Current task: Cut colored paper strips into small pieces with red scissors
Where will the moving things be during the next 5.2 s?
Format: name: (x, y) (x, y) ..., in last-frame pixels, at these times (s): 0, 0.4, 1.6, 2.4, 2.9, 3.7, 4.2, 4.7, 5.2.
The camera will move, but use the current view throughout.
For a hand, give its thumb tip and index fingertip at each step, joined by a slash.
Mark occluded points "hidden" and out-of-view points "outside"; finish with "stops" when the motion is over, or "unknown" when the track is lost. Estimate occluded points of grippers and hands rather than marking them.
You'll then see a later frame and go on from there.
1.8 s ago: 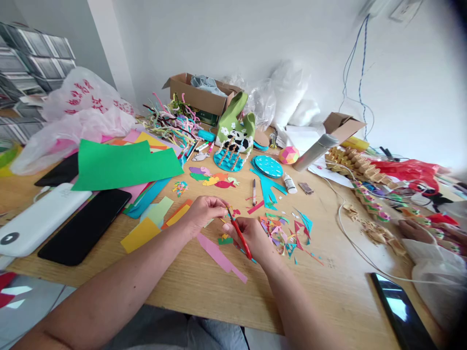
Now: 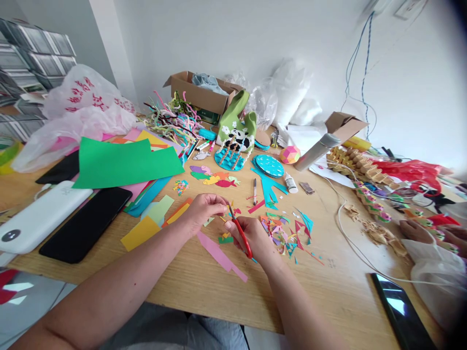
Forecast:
red scissors: (240, 232) (240, 232) (250, 224) (267, 222) (270, 218) (261, 215) (253, 224) (257, 221) (272, 216)
small yellow paper strip: (223, 218) (225, 217) (227, 225) (227, 225) (229, 222) (238, 209) (236, 221) (234, 225) (233, 209)
left hand: (229, 209)/(227, 210) (229, 209)/(227, 210) (225, 213)/(224, 213) (216, 211)/(218, 213) (228, 227)/(222, 222) (230, 213)/(228, 214) (236, 211)/(236, 204) (239, 224)/(236, 223) (229, 207)/(225, 208)
right hand: (221, 226)/(234, 238) (221, 225)/(235, 239) (235, 221)/(242, 223) (263, 218)/(261, 219) (272, 211)/(270, 214) (245, 212)/(249, 217) (238, 228)/(243, 224) (237, 223)/(243, 222) (254, 206)/(257, 214)

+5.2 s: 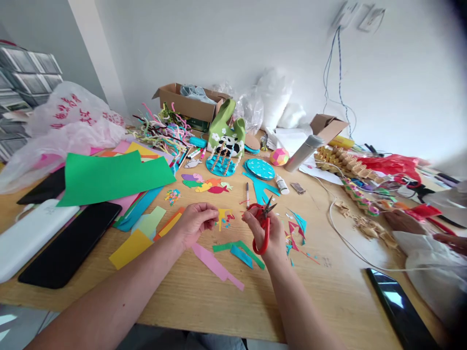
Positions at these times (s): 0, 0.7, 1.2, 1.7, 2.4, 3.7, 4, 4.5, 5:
red scissors: (263, 220) (250, 224) (257, 223) (230, 238) stops
small yellow paper strip: (222, 217) (226, 218) (222, 216) (221, 208) (216, 210) stops
left hand: (220, 214)/(216, 215) (224, 220)/(219, 217) (227, 224)/(222, 223) (222, 212)/(220, 212) (224, 217)/(221, 216) stops
right hand: (244, 212)/(248, 219) (229, 224)/(236, 222) (238, 217)/(242, 219) (213, 233)/(222, 242) stops

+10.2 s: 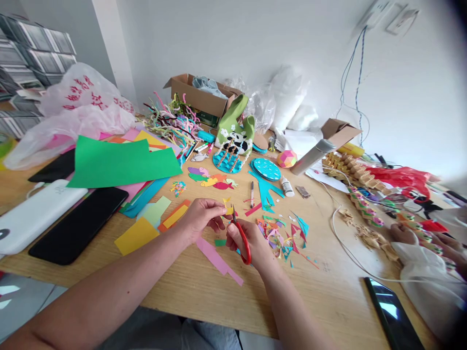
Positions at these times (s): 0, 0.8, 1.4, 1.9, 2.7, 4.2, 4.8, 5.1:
right hand: (224, 225)/(228, 239) (225, 224)/(228, 237) (222, 226)/(228, 238) (220, 229)/(229, 240) (220, 230)/(230, 241) (221, 234)/(232, 243) stops

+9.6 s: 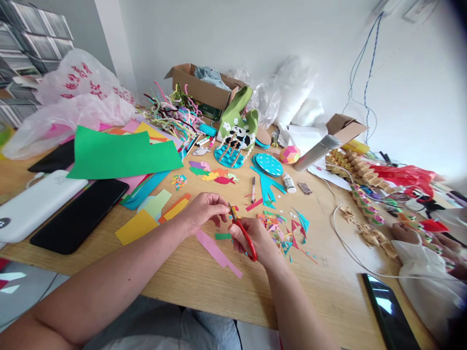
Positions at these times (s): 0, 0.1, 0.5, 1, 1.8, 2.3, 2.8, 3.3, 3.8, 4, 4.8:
red scissors: (242, 230) (242, 230) (242, 231) (265, 218) (256, 219) (249, 224) (243, 231) stops
right hand: (224, 229)/(233, 241) (224, 230)/(234, 241) (224, 229)/(235, 240) (245, 207)/(248, 218) (235, 215)/(243, 215) (230, 218)/(239, 229) (225, 227)/(233, 237) (224, 229)/(236, 240) stops

